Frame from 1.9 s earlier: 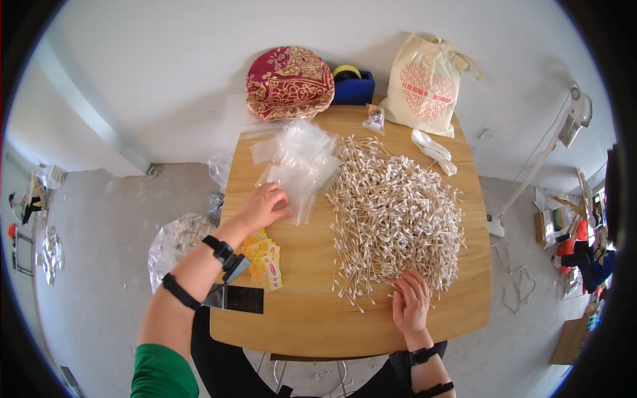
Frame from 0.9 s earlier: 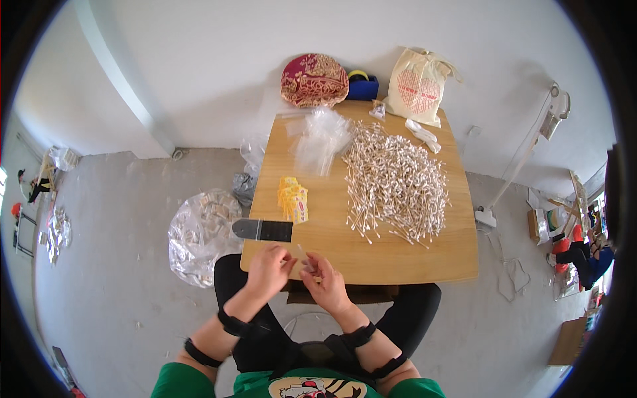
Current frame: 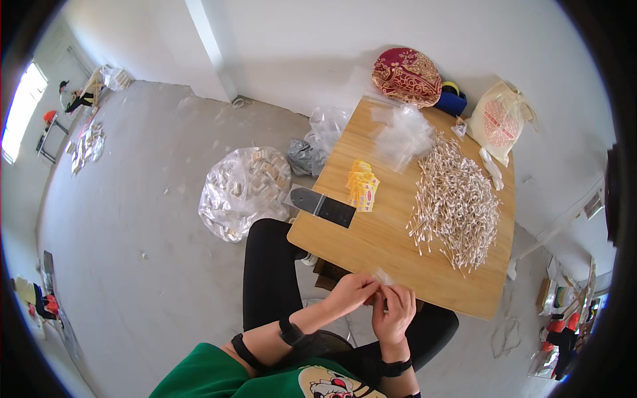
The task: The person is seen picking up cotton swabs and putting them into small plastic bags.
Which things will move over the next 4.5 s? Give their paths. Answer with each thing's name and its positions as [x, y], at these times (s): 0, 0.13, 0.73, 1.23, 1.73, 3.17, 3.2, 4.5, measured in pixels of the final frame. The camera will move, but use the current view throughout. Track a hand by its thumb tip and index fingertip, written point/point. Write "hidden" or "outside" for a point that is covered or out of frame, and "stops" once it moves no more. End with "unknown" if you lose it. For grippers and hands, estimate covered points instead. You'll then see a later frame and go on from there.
small clear zip bag: [383, 279] [377, 274] [375, 276] [376, 281] [379, 272] [393, 179] [393, 175] [395, 180]
left hand: [378, 281]/[377, 290] [378, 281]/[375, 289] [377, 287]/[374, 289] [375, 292]/[371, 291] [376, 287]/[370, 285] [393, 210]/[398, 189] [395, 207]/[400, 186] [383, 246]/[384, 243]
right hand: [384, 292]/[385, 286] [379, 294]/[383, 285] [377, 291]/[382, 277] [379, 294]/[386, 281] [381, 288]/[387, 280] [410, 265]/[417, 259] [410, 263]/[417, 258] [406, 266]/[408, 265]

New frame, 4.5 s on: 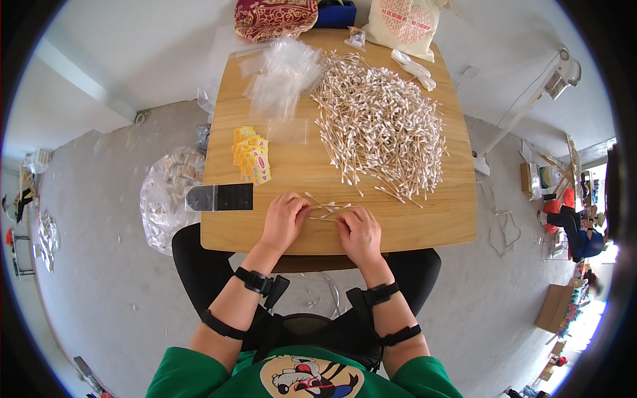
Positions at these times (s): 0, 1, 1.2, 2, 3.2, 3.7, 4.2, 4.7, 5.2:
small bunch of cotton swabs: [323, 209] [320, 199] [319, 197] [318, 196] [315, 206] [318, 200] [318, 197] [307, 198] [307, 198]
left hand: [306, 208]/[305, 206] [309, 195]/[307, 191] [307, 195]/[305, 192] [306, 195]/[303, 190] [312, 215]/[310, 193] [311, 209]/[311, 185] [311, 206]/[313, 185] [358, 231]/[353, 201] [362, 225]/[356, 192]
right hand: [342, 220]/[344, 220] [365, 200]/[368, 200] [359, 201]/[365, 201] [359, 213]/[362, 212] [334, 197]/[337, 193] [333, 259]/[334, 230] [397, 195]/[399, 193] [387, 204]/[388, 200] [370, 209]/[380, 186]

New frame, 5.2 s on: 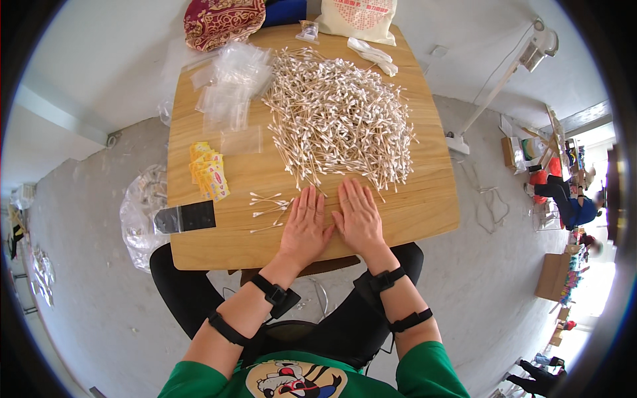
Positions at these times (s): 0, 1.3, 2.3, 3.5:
left hand: [332, 227]/[320, 194] [269, 233]/[266, 228] [262, 216]/[262, 214] [266, 217]/[264, 215]
right hand: [338, 209]/[346, 184] [301, 206]/[297, 201] [292, 218]/[295, 215] [289, 214]/[289, 212]

